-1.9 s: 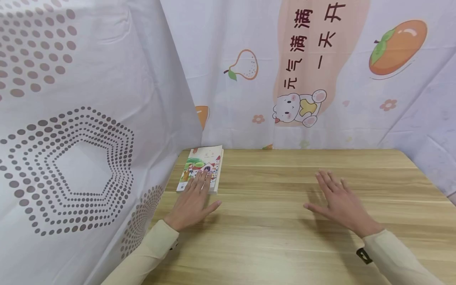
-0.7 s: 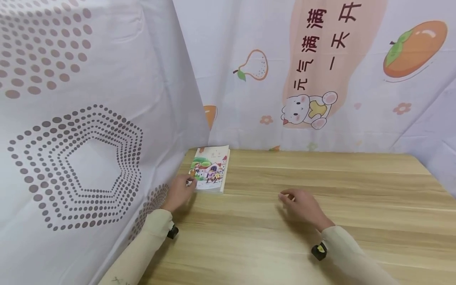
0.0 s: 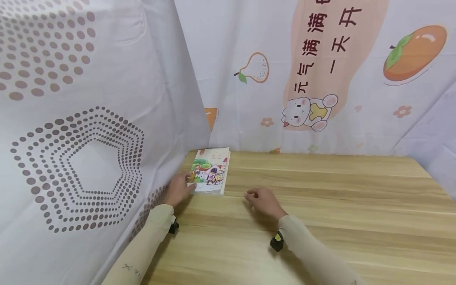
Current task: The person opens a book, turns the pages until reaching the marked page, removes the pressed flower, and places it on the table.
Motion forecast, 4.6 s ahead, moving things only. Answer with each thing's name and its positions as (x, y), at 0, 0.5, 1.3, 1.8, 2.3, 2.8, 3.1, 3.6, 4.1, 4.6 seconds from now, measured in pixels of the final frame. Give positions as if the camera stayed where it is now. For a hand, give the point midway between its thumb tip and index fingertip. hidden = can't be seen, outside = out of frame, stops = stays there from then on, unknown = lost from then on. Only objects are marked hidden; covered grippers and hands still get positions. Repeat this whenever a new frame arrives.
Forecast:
illustrated paperback book: (209, 170) (209, 170) (211, 173) (227, 183) (250, 196) (259, 202) (259, 202) (259, 202) (259, 202) (247, 202)
left hand: (190, 182) (191, 185) (192, 193) (209, 207) (232, 224) (240, 231) (249, 226) (256, 231) (242, 220) (234, 225)
right hand: (244, 195) (224, 192) (225, 198) (243, 205) (270, 220) (283, 226) (278, 228) (280, 222) (279, 220) (279, 229)

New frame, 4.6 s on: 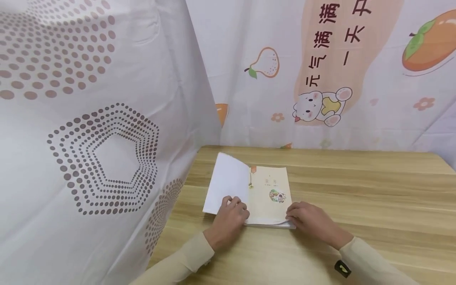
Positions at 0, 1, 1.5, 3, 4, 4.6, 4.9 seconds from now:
left hand: (244, 217) (249, 217) (245, 214) (252, 218) (246, 217) (255, 220) (257, 224)
right hand: (289, 222) (287, 204) (286, 221) (289, 208) (289, 227) (289, 221) (289, 221)

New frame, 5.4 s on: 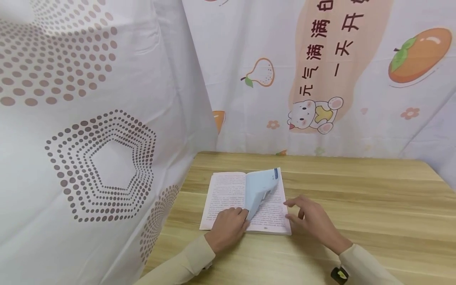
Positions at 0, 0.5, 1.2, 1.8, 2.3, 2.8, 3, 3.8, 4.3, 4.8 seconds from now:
left hand: (246, 221) (241, 220) (250, 226) (250, 227) (246, 222) (235, 218) (236, 218) (252, 228) (245, 224) (244, 220)
right hand: (286, 214) (284, 226) (284, 228) (280, 229) (281, 213) (280, 229) (281, 232) (285, 226) (284, 212) (285, 232)

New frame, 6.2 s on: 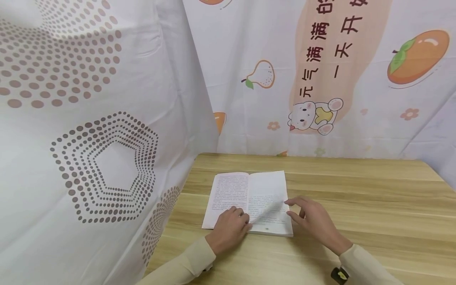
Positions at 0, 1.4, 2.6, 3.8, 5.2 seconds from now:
left hand: (248, 227) (253, 233) (249, 225) (258, 229) (247, 227)
right hand: (287, 214) (289, 229) (286, 231) (288, 227) (289, 233)

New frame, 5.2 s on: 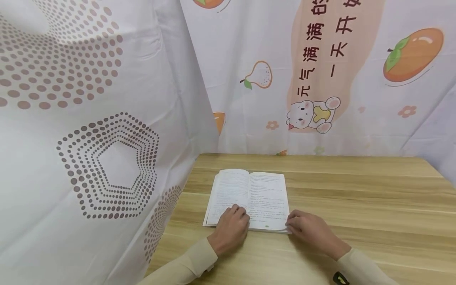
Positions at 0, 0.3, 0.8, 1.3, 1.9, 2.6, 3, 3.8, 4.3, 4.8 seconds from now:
right hand: (288, 230) (289, 228) (286, 224) (286, 214) (286, 229) (285, 226) (282, 214) (285, 231) (288, 227) (284, 217)

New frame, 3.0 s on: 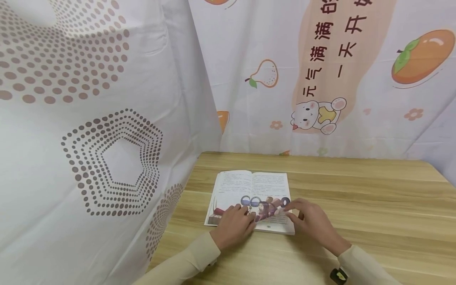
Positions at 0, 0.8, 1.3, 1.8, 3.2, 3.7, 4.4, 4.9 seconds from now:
right hand: (286, 215) (288, 232) (291, 228) (288, 218) (290, 228) (287, 223) (288, 228) (290, 232)

